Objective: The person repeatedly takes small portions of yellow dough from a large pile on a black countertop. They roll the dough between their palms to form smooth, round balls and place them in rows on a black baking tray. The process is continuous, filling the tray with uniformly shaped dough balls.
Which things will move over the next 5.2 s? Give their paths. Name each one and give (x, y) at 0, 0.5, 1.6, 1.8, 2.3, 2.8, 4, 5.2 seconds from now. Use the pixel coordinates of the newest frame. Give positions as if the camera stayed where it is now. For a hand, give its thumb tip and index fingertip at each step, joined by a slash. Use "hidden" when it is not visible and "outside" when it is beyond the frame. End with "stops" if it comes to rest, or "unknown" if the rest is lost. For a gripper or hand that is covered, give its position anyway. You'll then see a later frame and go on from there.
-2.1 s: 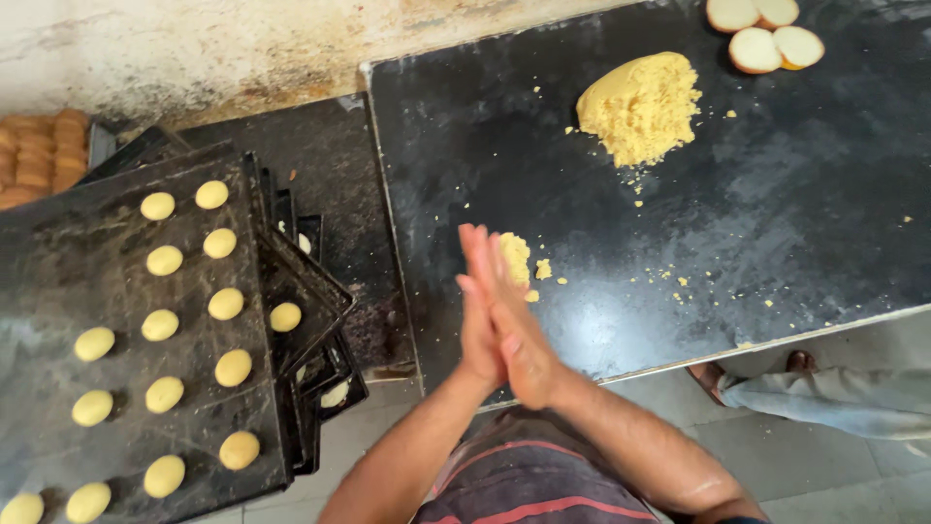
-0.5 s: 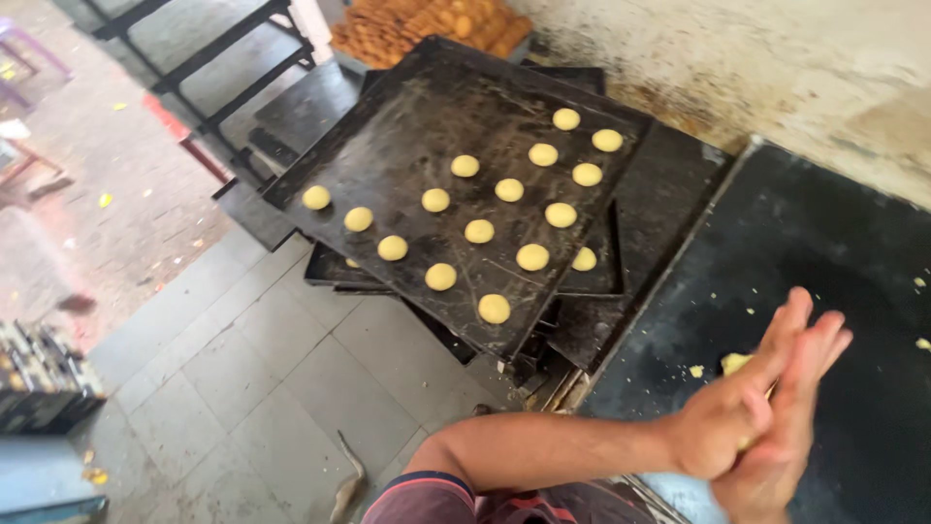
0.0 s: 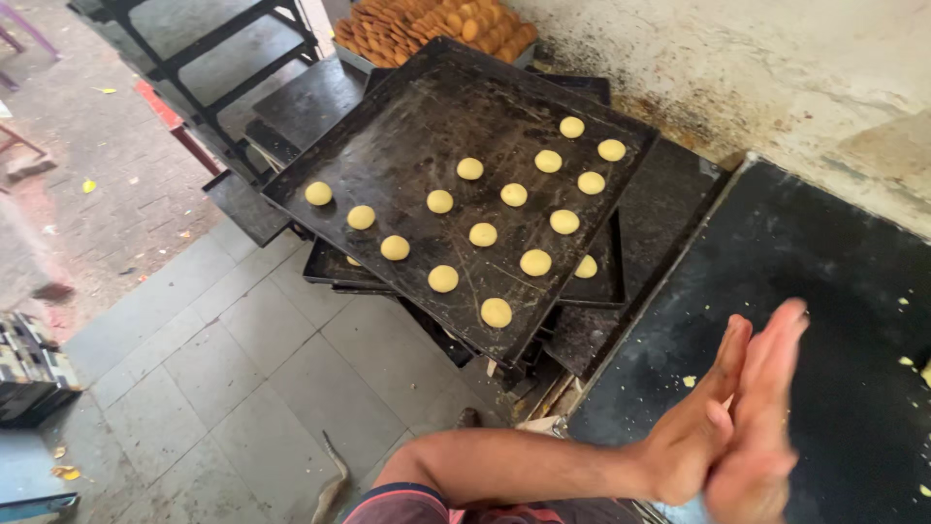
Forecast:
yellow dough ball: hidden (690, 456) (662, 448) (657, 446) (646, 423) (637, 400) (523, 129) (523, 129)
left hand: (711, 405)/(732, 315) (697, 388)/(711, 300) (701, 421)/(714, 317) (673, 386)/(681, 287) (709, 428)/(657, 293) (598, 324)/(634, 261) (443, 318)/(489, 310) (613, 364)/(656, 400)
right hand: (771, 458)/(778, 335) (718, 509)/(774, 372) (687, 493)/(732, 367) (670, 486)/(716, 346) (664, 432)/(738, 326) (685, 422)/(672, 286) (579, 159)/(581, 120) (743, 441)/(748, 431)

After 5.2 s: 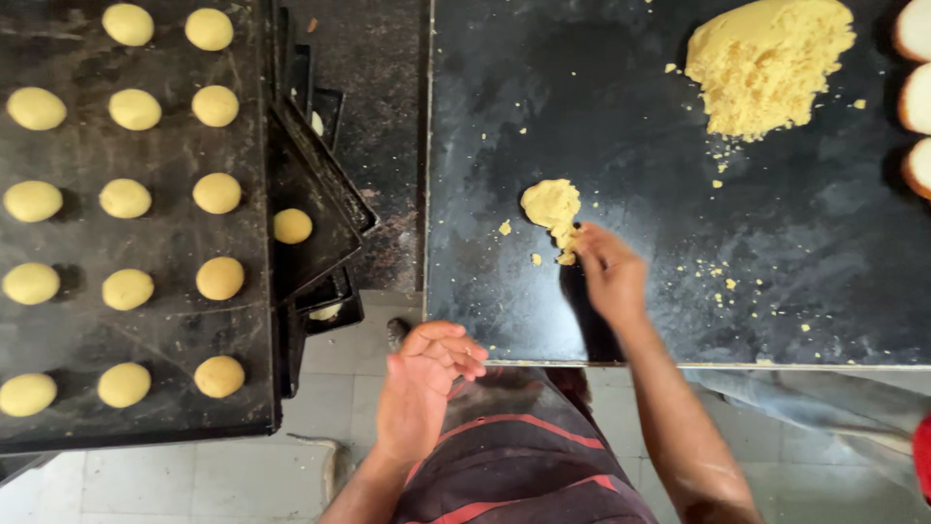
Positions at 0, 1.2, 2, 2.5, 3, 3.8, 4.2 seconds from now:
yellow dough ball: hidden (522, 247) hidden hidden (525, 270) hidden hidden
left hand: (382, 355)/(459, 332) (508, 234)/(514, 217) (500, 248)/(533, 192) (506, 233)/(527, 241) (511, 231)/(527, 236) (512, 281)/(539, 184) (539, 236)/(560, 250)
right hand: (582, 245)/(582, 232) (540, 261)/(537, 227) (531, 332)/(511, 189) (528, 295)/(527, 225) (549, 279)/(542, 266) (567, 375)/(544, 232) (607, 288)/(601, 238)

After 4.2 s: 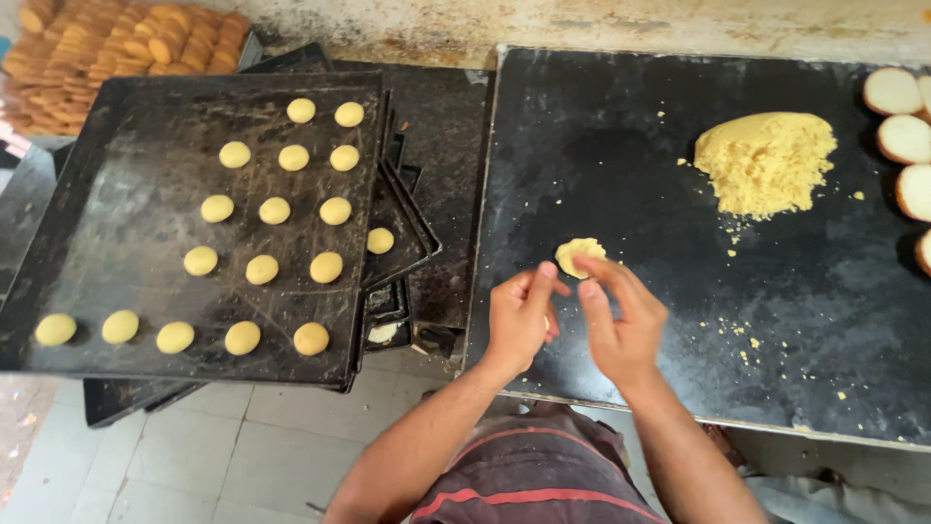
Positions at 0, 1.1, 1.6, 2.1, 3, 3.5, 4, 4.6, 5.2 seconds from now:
yellow dough ball: hidden hidden (528, 360) (500, 371) (443, 395) (305, 380) (206, 370) (146, 242) (146, 242)
left hand: (547, 267)/(565, 288) (479, 282)/(503, 237) (521, 362)/(494, 255) (462, 428)/(437, 266) (405, 455)/(389, 300) (301, 381)/(327, 298) (67, 465)/(131, 348) (84, 446)/(148, 379) (469, 355)/(493, 337)
right hand: (588, 283)/(587, 254) (534, 371)/(504, 275) (494, 381)/(520, 227) (479, 341)/(499, 238) (428, 403)/(450, 220) (288, 477)/(262, 350) (230, 392)/(185, 400) (194, 241)/(151, 204) (593, 276)/(599, 244)

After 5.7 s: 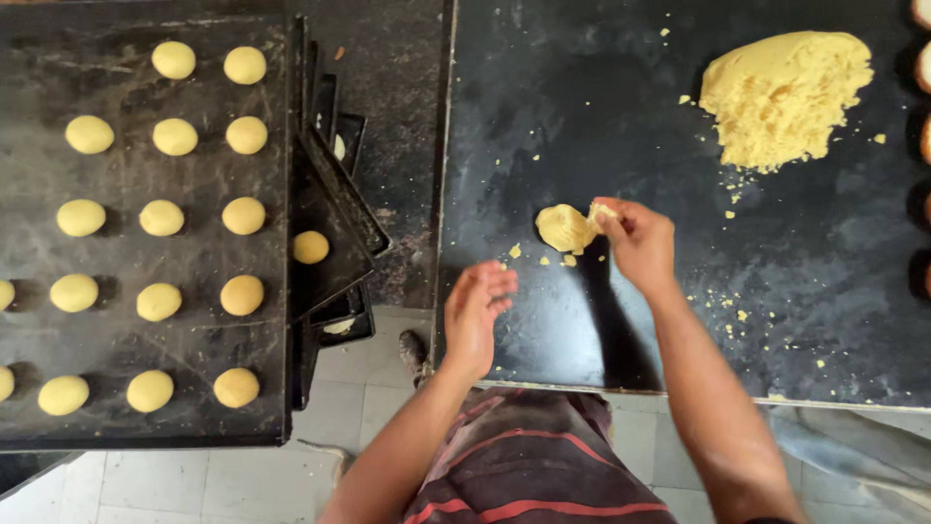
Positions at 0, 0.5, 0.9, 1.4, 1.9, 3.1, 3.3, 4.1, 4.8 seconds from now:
yellow dough ball: (601, 215) (567, 242) (535, 270) (500, 301) (469, 328) hidden hidden hidden hidden
left hand: (484, 276)/(498, 266) (538, 250)/(558, 227) (539, 288)/(557, 242) (451, 306)/(473, 306) (456, 286)/(479, 267) (435, 397)/(430, 240) (494, 469)/(464, 298) outside/(273, 431) outside/(200, 446)
right hand: (598, 215)/(595, 200) (585, 277)/(575, 226) (576, 302)/(563, 187) (546, 240)/(549, 223) (516, 282)/(512, 280) (489, 459)/(477, 288) (528, 469)/(512, 271) outside/(308, 478) outside/(174, 436)

